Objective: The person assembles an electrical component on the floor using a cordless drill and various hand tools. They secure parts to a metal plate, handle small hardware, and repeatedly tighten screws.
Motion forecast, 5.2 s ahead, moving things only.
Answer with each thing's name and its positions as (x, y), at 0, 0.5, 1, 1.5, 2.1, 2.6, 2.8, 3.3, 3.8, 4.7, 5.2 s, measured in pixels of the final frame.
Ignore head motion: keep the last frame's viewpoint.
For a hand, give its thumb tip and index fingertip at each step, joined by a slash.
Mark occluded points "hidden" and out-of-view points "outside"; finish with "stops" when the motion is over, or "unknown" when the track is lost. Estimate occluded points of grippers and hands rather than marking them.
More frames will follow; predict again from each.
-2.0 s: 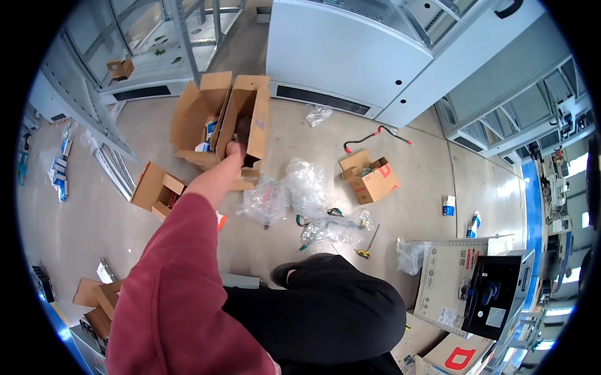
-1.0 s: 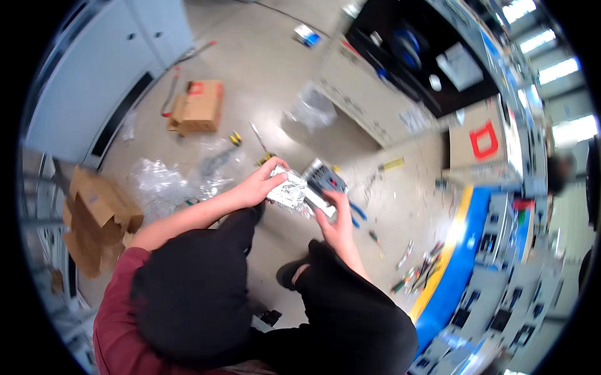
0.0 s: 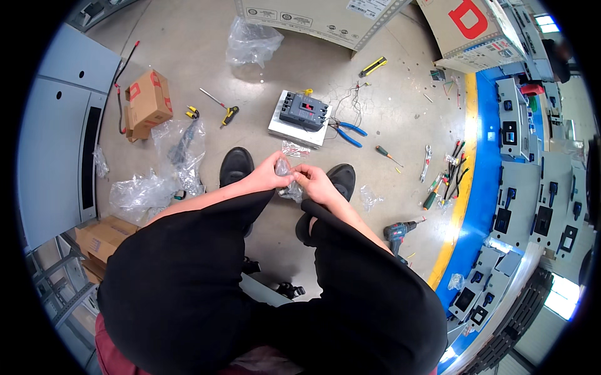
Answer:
silver metal mechanism plate: (286, 175) (281, 177) (283, 174) (292, 169) (282, 167) (284, 172) (283, 171) (284, 172) (280, 177) (290, 182) (301, 176)
clear plastic wrapping bag: (289, 183) (280, 188) (287, 179) (293, 163) (283, 167) (286, 180) (286, 179) (284, 175) (281, 181) (284, 184) (292, 173)
left hand: (292, 180)/(287, 166) (290, 181)/(287, 166) (290, 187)/(287, 162) (292, 184)/(293, 156) (290, 175)/(279, 155) (292, 180)/(281, 162) (291, 185)/(279, 164) (285, 180)/(278, 163) (273, 182)/(280, 166) (269, 186)/(264, 183) (269, 181)/(279, 170)
right hand: (293, 175)/(289, 176) (293, 178)/(283, 181) (299, 173)/(291, 179) (291, 170)/(300, 171) (307, 166)/(314, 156) (295, 172)/(294, 177) (294, 178)/(295, 182) (293, 182)/(294, 175) (291, 181)/(290, 180) (295, 186)/(300, 180) (304, 183)/(302, 176)

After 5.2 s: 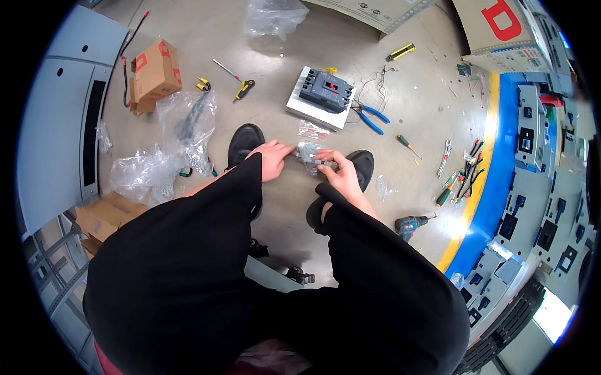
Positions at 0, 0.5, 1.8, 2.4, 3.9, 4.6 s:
silver metal mechanism plate: (316, 160) (307, 165) (304, 164) (321, 158) (298, 162) (292, 158)
clear plastic wrapping bag: (308, 156) (302, 163) (296, 165) (304, 164) (234, 75) (234, 75)
left hand: (282, 162)/(293, 151) (288, 156)/(298, 140) (288, 156)/(293, 146) (282, 157)/(286, 151) (296, 142)/(305, 150) (292, 154)/(286, 140)
right hand: (319, 168)/(318, 160) (318, 175)/(318, 169) (314, 167)/(309, 160) (326, 157)/(318, 153) (309, 164)/(310, 157) (321, 150)/(315, 143)

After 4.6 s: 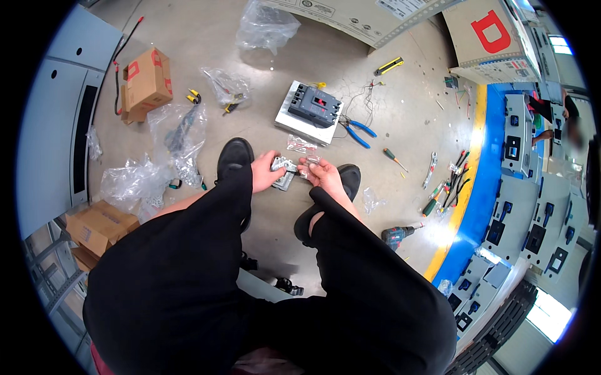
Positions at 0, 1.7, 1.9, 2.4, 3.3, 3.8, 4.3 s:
small clear bag of screws: (308, 167) (205, 127) (225, 118) (314, 155) (296, 144) hidden hidden
left hand: (283, 168)/(277, 153) (222, 121)/(222, 135) (221, 117)/(214, 138) (317, 146)/(324, 154) (266, 124)/(279, 142) (272, 132)/(274, 142) (279, 128)/(274, 102)
right hand: (311, 165)/(306, 158) (297, 160)/(305, 176) (395, 139)/(388, 144) (325, 138)/(302, 142) (318, 138)/(301, 142) (338, 149)/(338, 140) (387, 247)/(401, 241)

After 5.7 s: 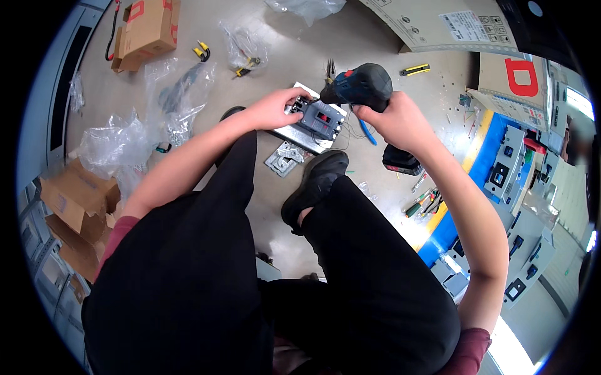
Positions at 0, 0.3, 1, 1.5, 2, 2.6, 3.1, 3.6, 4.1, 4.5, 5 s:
blue and black cordless drill: (371, 98) (370, 100) (366, 96) (362, 96) (359, 95) (369, 99) (359, 105) (351, 102) (358, 106) (393, 109) (397, 117)
left hand: (300, 118)/(311, 100) (302, 109)/(309, 99) (298, 109)/(308, 100) (300, 110)/(308, 100) (304, 105)/(307, 100) (304, 106)/(305, 101) (296, 115)/(305, 105) (298, 119)/(303, 107) (299, 114)/(300, 109) stops
right hand: (359, 112)/(379, 121) (357, 109)/(371, 116) (358, 108)/(372, 111) (361, 116)/(368, 110) (363, 117)/(375, 115) (371, 120)/(388, 122) (359, 127)/(375, 129) (353, 123)/(366, 121) (362, 127)/(374, 126) (392, 129)/(397, 123) (394, 137)/(398, 132)

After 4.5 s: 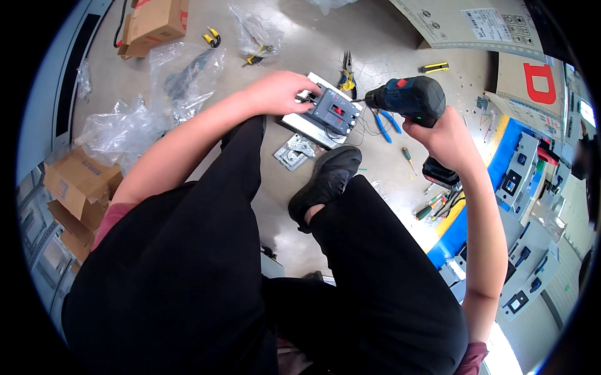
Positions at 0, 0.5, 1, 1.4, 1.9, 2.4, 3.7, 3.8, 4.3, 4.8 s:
blue and black cordless drill: (415, 105) (415, 114) (411, 116) (411, 116) (405, 120) (411, 113) (430, 121) (435, 125) (438, 129) (415, 132)
left hand: (310, 105)/(312, 97) (310, 107)/(310, 101) (311, 107)/(313, 99) (312, 107)/(312, 98) (307, 108)/(310, 100) (312, 111)/(311, 100) (343, 125)/(340, 116) (342, 123)/(341, 118) (346, 120)/(346, 117) (340, 124)/(350, 112)
right hand: (410, 127)/(415, 122) (410, 136)/(415, 131) (407, 138)/(415, 139) (407, 138)/(413, 135) (407, 138)/(414, 132) (412, 134)/(419, 130) (425, 142)/(427, 137) (426, 142)/(427, 136) (431, 145)/(431, 138) (412, 151)/(415, 148)

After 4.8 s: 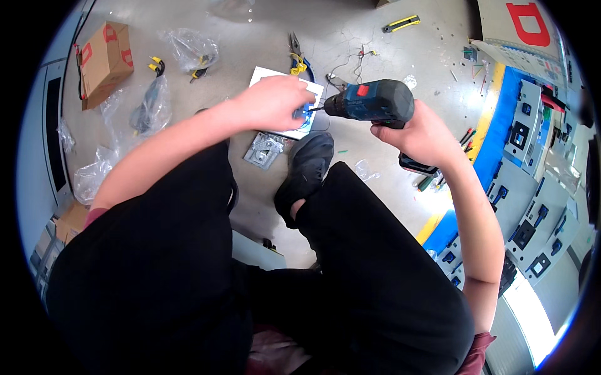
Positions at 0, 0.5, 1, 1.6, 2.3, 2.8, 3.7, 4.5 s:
blue and black cordless drill: (380, 105) (369, 107) (364, 109) (364, 107) (363, 105) (361, 95) (402, 150) (369, 167)
left hand: (298, 113)/(307, 98) (299, 121)/(305, 109) (298, 121)/(306, 110) (299, 121)/(307, 108) (299, 121)/(305, 110) (300, 120)/(307, 108) (309, 109)/(307, 105) (262, 117)/(266, 123)
right hand: (379, 129)/(385, 123) (371, 129)/(381, 127) (370, 130)/(378, 124) (371, 129)/(385, 126) (370, 127)/(378, 123) (371, 120)/(378, 113) (391, 158)/(397, 154) (363, 185)/(378, 168)

